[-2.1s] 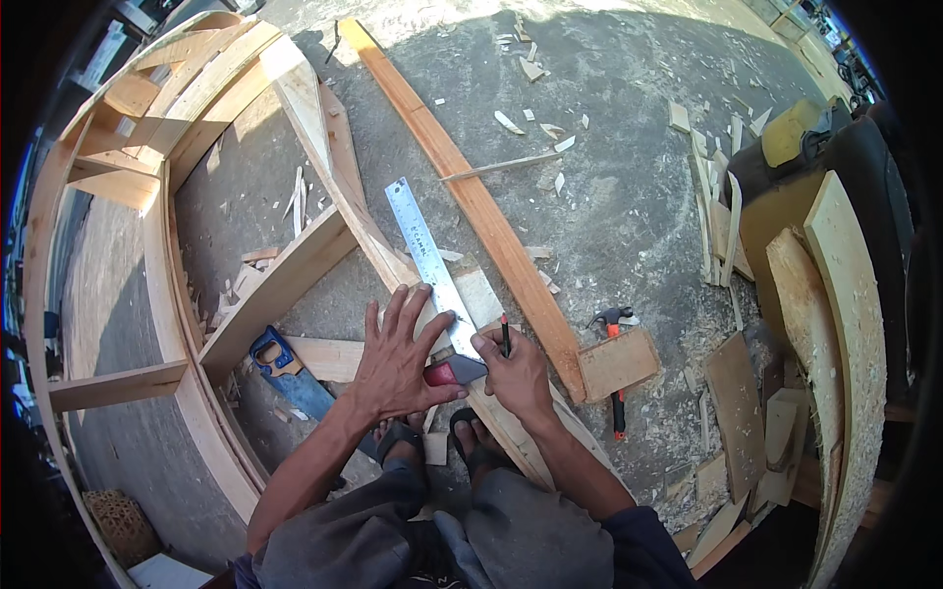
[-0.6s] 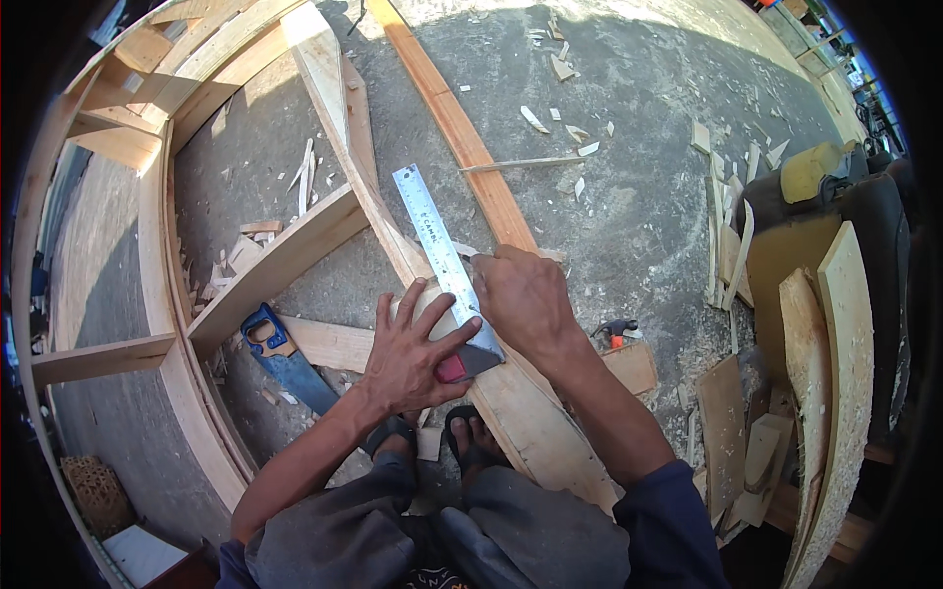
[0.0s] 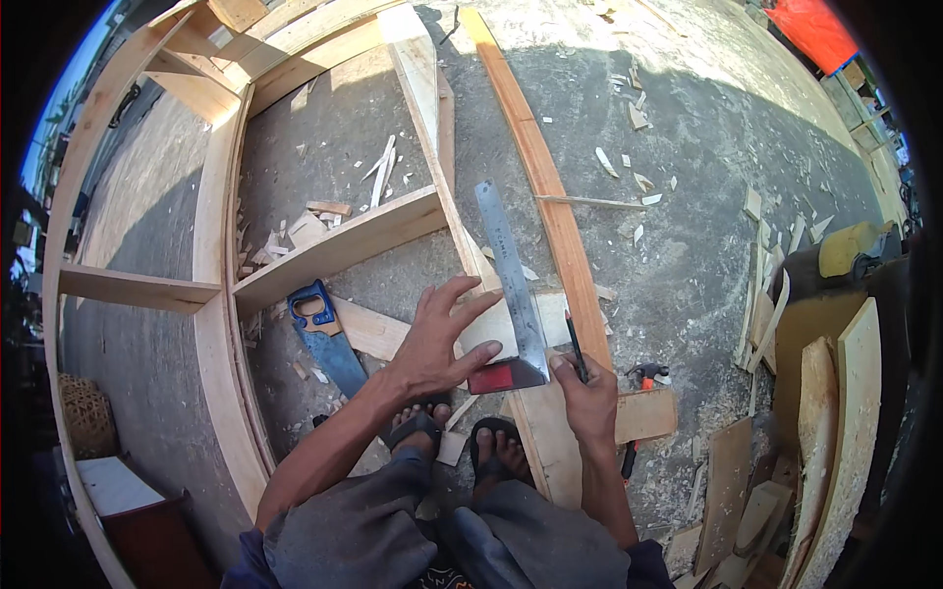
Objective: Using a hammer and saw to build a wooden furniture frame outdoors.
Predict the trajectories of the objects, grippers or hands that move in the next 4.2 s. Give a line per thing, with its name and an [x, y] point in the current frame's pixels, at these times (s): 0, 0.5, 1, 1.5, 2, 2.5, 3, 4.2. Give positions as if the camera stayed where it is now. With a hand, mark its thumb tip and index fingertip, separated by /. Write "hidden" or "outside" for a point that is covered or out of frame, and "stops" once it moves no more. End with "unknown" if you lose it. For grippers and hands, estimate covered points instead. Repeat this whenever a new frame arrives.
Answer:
metal try square with red handle: [516, 306] [507, 308] [660, 432] [693, 419] [659, 425] stops
dark pencil: [576, 348] [496, 347] [698, 418] hidden hidden hidden hidden hidden
small pale wooden block: [516, 322] [482, 314] [482, 314] [482, 314] [482, 314] [482, 314] [480, 300] [391, 181]
hand saw with blue handle: [333, 350] [333, 350] [336, 373] [321, 359] [291, 348] [324, 321] [642, 265] [348, 193]
left hand: [486, 344]/[485, 292] [427, 307]/[425, 303] [326, 311]/[299, 306] [311, 299]/[297, 291] [281, 272]/[264, 265] [445, 449]/[482, 405] [469, 329]/[473, 275] [380, 157]/[376, 154]
right hand: [561, 353]/[559, 355] [487, 364]/[498, 376] [683, 425]/[681, 436] [653, 426]/[677, 412] [611, 374]/[627, 336] [497, 414]/[498, 348] [630, 381]/[683, 319] [287, 303]/[332, 238]

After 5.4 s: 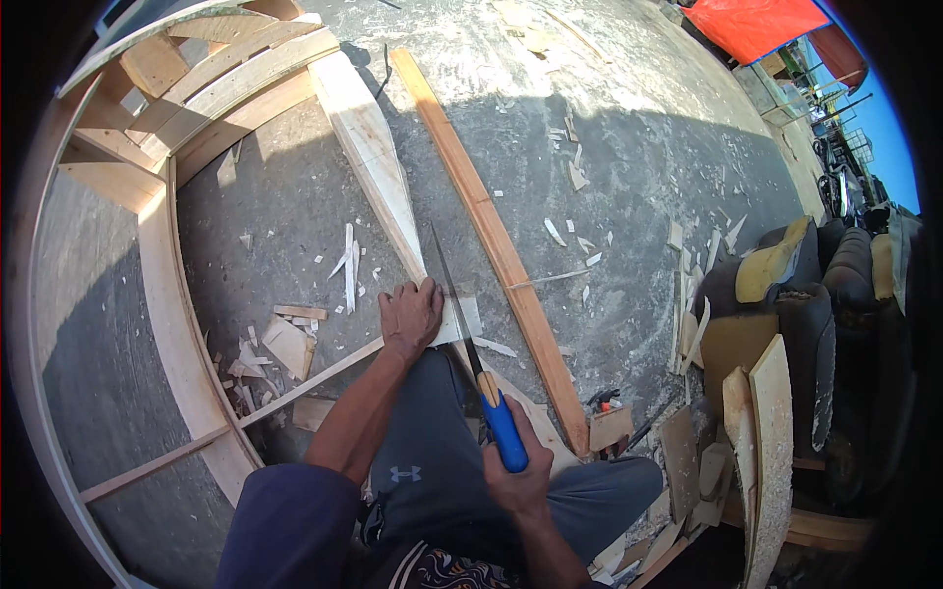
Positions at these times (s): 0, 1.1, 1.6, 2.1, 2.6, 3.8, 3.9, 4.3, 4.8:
small pale wooden block: [449, 320] [445, 320] [439, 321] [436, 318] [433, 310] [417, 324] [420, 321] [412, 322] [409, 324]
hand saw with blue handle: [476, 365] [466, 351] [464, 364] [478, 422] [450, 349] [458, 449] [443, 392] [419, 358] [403, 291]
left hand: [436, 288]/[426, 289] [429, 291]/[420, 290] [425, 288]/[416, 289] [425, 290]/[416, 291] [412, 273]/[397, 282] [391, 279]/[385, 301] stops
right hand: [493, 456]/[512, 407] [476, 437]/[495, 389] [478, 458]/[499, 406] [489, 500]/[509, 449] [462, 422]/[482, 376] [475, 542]/[494, 495] [460, 476]/[477, 425] [435, 445]/[456, 393] [415, 363]/[431, 315]

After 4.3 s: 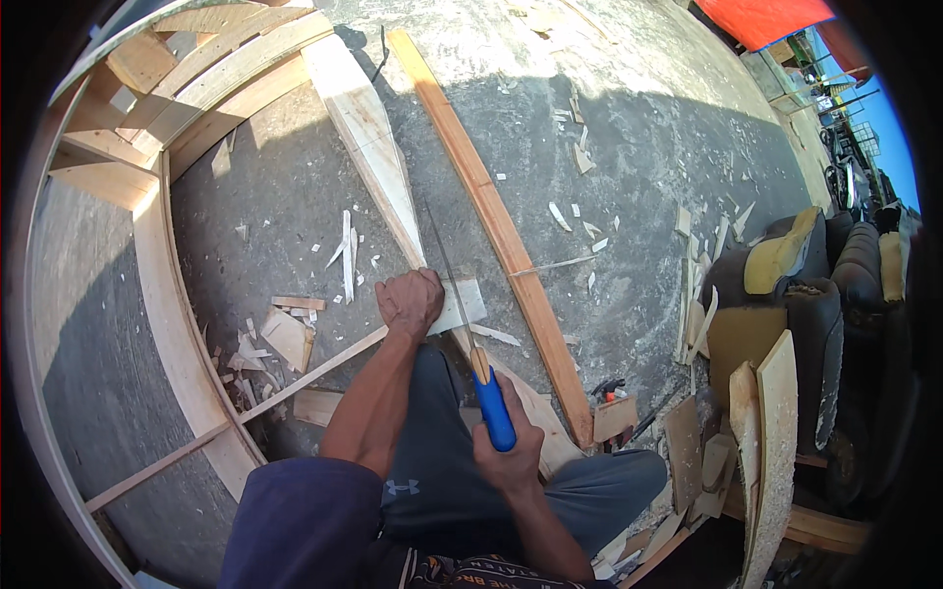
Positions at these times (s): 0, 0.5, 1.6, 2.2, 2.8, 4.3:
hand saw with blue handle: [471, 342] [454, 276] [456, 294] [488, 391] [498, 448] [500, 453]
right hand: [488, 425]/[508, 375] [467, 346]/[482, 299] [467, 371]/[482, 323] [503, 469]/[523, 418] [514, 525]/[533, 482] [519, 558]/[540, 510]

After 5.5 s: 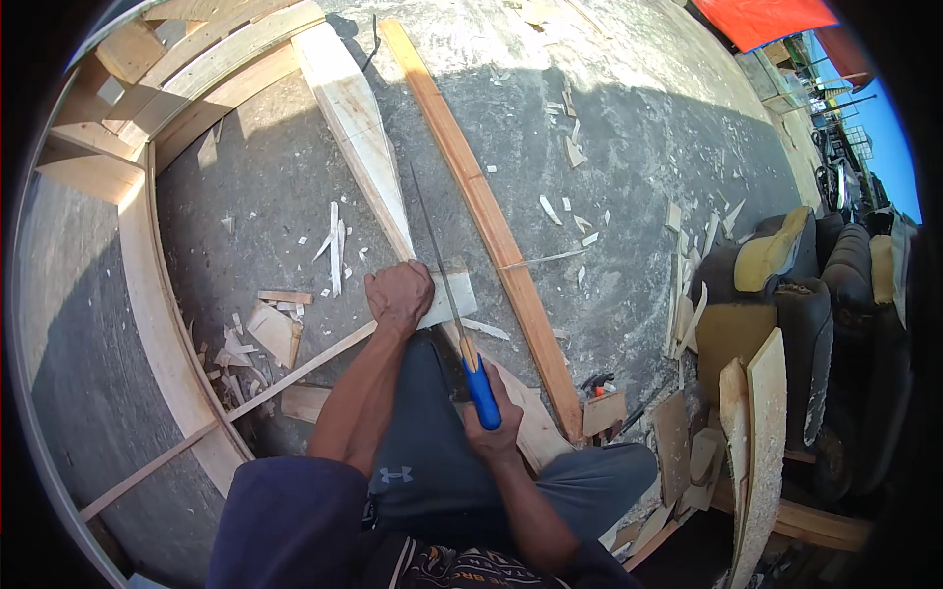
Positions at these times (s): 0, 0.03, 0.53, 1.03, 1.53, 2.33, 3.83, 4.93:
small pale wooden block: [441, 299] [444, 297] [443, 301] [432, 295] [429, 307] [398, 300] [521, 423] [498, 357]
hand saw with blue handle: [461, 333] [466, 332] [483, 373] [483, 404] [444, 298] [612, 344] stops
left hand: [418, 264]/[412, 284] [418, 263]/[412, 284] [415, 264]/[409, 286] [405, 259]/[403, 284] [406, 263]/[403, 284] [390, 251]/[379, 274] [520, 420]/[511, 409] [496, 343]/[477, 335]
right hand: [475, 393]/[489, 345] [476, 395]/[490, 348] [505, 457]/[518, 407] [498, 482]/[515, 433] [465, 373]/[478, 327] [582, 418]/[592, 388] [527, 440]/[529, 417] [514, 373]/[523, 339]

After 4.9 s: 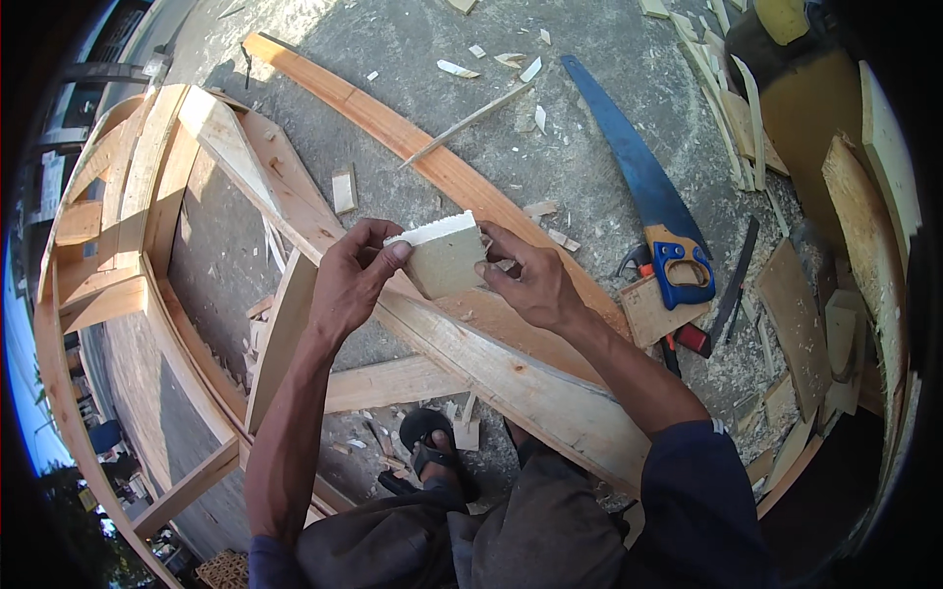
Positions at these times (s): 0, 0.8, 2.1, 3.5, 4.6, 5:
small pale wooden block: [441, 255] [427, 271] [401, 273] [409, 289] stops
claw hammer with orange handle: [656, 306] [656, 306] [656, 306] [656, 306] [487, 257] [473, 296]
left hand: [407, 238]/[398, 239] [410, 271]/[405, 261] [368, 261]/[376, 242] [384, 274]/[379, 269] [391, 272]/[388, 266] [381, 268]/[387, 270]
right hand: [481, 268]/[481, 218] [453, 299]/[418, 246] [436, 293]/[421, 254] [525, 316]/[515, 288] [538, 321]/[538, 298] [527, 342]/[521, 303]

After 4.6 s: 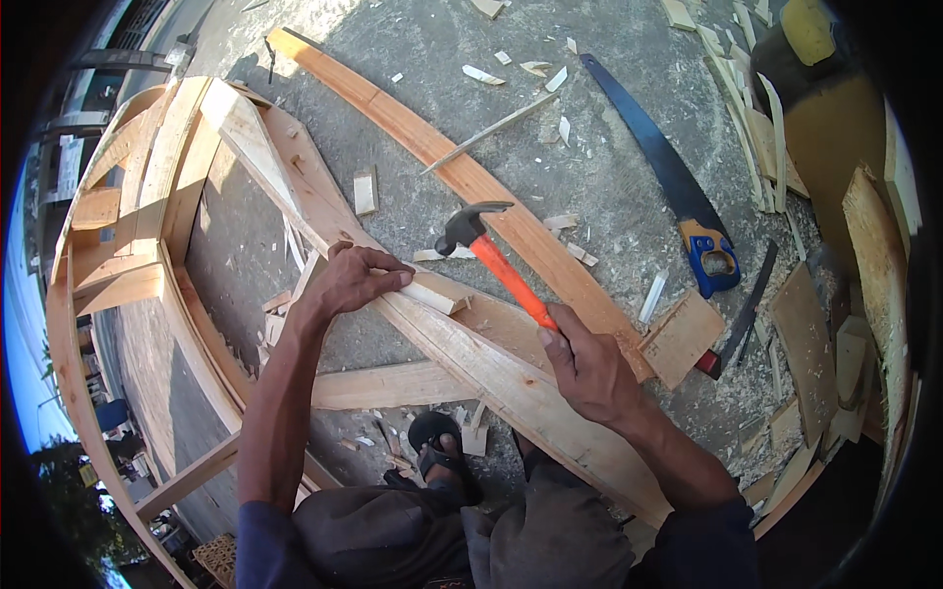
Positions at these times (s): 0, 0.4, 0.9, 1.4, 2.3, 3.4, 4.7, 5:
claw hammer with orange handle: [504, 271] [492, 311] [471, 309] [460, 279] [457, 282] [544, 337] [477, 279] [490, 289]
left hand: [409, 278]/[405, 270] [399, 273]/[404, 274] [382, 244]/[400, 273] [363, 251]/[386, 272] [373, 262]/[391, 280] [387, 263]/[394, 286] [404, 269]/[395, 293] [405, 277]/[393, 302]
right hand: [551, 335]/[552, 312] [539, 355]/[535, 317] [523, 341]/[524, 314] [502, 297]/[507, 294] [499, 288]/[500, 283] [583, 336]/[577, 327] [482, 258]/[495, 232] [501, 265]/[512, 255]

